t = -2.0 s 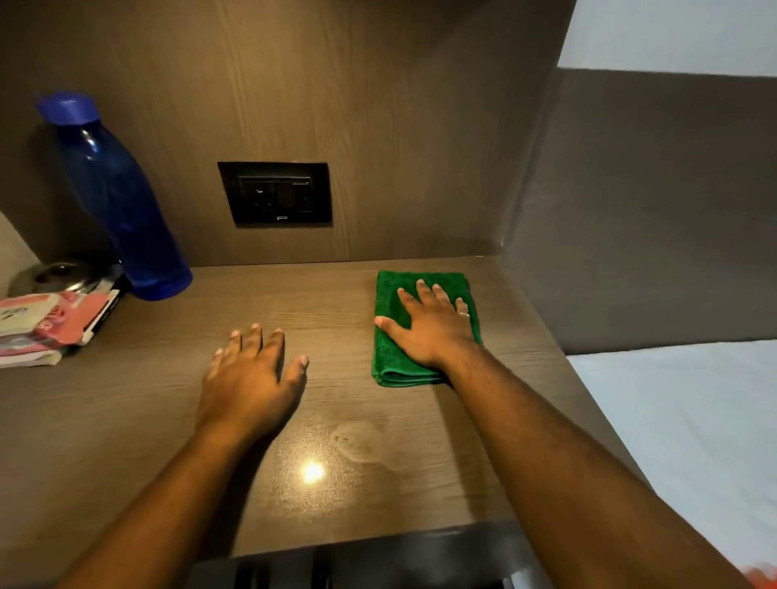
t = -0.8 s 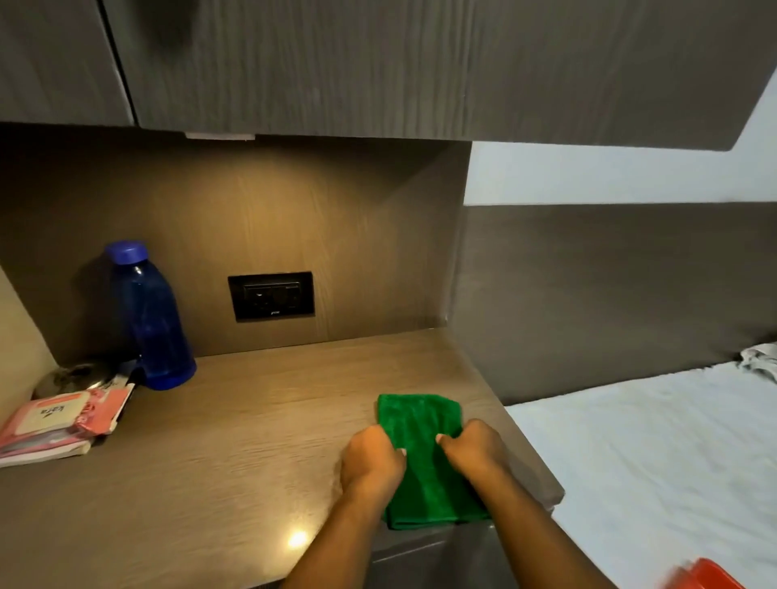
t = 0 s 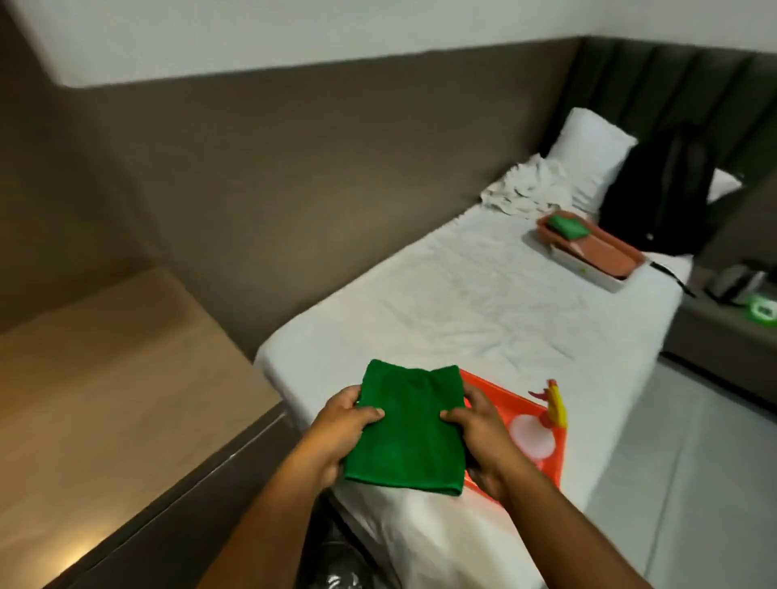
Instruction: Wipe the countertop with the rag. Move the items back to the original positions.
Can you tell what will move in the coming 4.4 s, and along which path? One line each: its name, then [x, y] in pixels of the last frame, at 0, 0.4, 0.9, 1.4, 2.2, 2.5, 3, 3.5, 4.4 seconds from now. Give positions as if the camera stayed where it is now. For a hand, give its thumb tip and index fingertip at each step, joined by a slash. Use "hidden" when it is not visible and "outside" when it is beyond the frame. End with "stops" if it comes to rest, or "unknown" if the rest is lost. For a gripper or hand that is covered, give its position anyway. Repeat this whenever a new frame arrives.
green folded rag: [409, 426] [460, 432] [461, 443] [480, 412] stops
blue water bottle: outside outside outside outside outside outside outside outside [101, 256]
left hand: [378, 413]/[385, 396] [455, 411]/[460, 392] [446, 433]/[440, 429] [301, 453]/[294, 424] outside outside outside outside outside
right hand: [441, 419]/[436, 385] [500, 424]/[504, 396] [486, 440]/[502, 423] [343, 404]/[361, 380] outside outside outside outside outside

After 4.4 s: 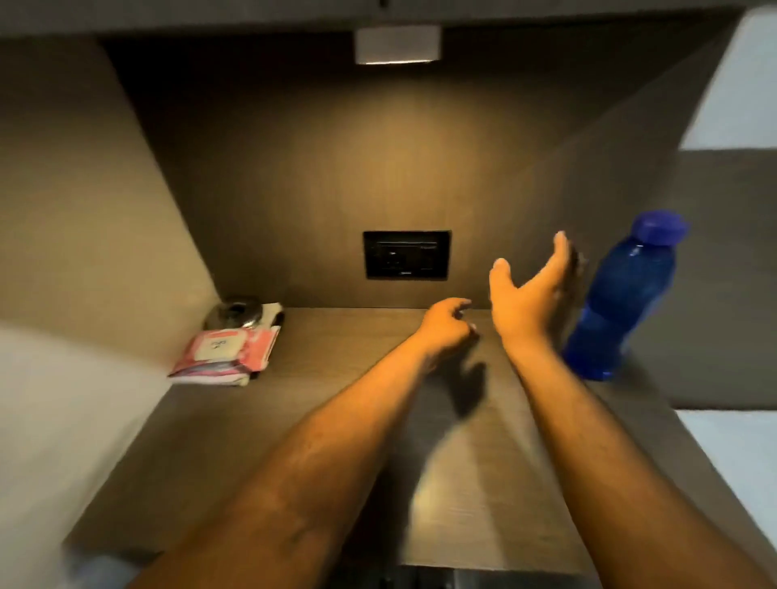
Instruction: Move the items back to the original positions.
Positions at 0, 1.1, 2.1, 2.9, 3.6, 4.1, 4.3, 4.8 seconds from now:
pink wet wipes pack: [225, 352] [240, 352] [332, 357] [428, 362] stops
white marker with black cap: [276, 325] [263, 330] [455, 379] [542, 426] [544, 437] stops
round steel ashtray: [234, 315] [234, 315] [234, 315] [234, 315] [234, 315] [242, 320] [267, 336] [318, 349]
left hand: [474, 334]/[469, 308] [205, 366]/[219, 331] [318, 374]/[324, 347] [425, 376]/[419, 329] [192, 314]/[184, 306] [214, 322]/[218, 326] [234, 333]/[236, 330] [265, 340]/[274, 326]
right hand: [504, 264]/[562, 242] [263, 353]/[265, 355] [444, 392]/[453, 399] [543, 406]/[561, 414] [240, 323]/[265, 314] [234, 314]/[248, 315] [277, 323]/[284, 331] [335, 331]/[347, 336]

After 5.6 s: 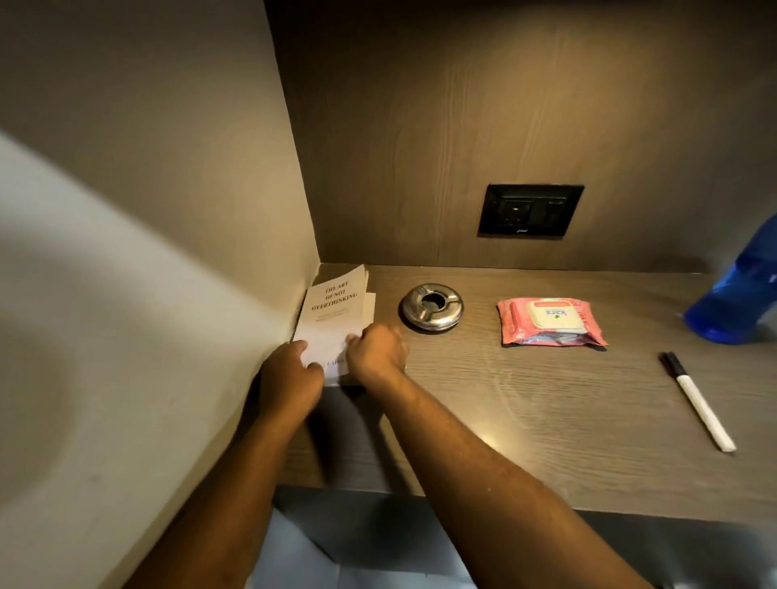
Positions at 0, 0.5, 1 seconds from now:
white paperback book: [334, 325] [477, 417] [520, 417]
left hand: [314, 362]/[301, 340] [449, 449]/[436, 420] [493, 445]/[486, 429]
right hand: [354, 331]/[363, 338] [516, 436]/[514, 437] [559, 436]/[568, 436]

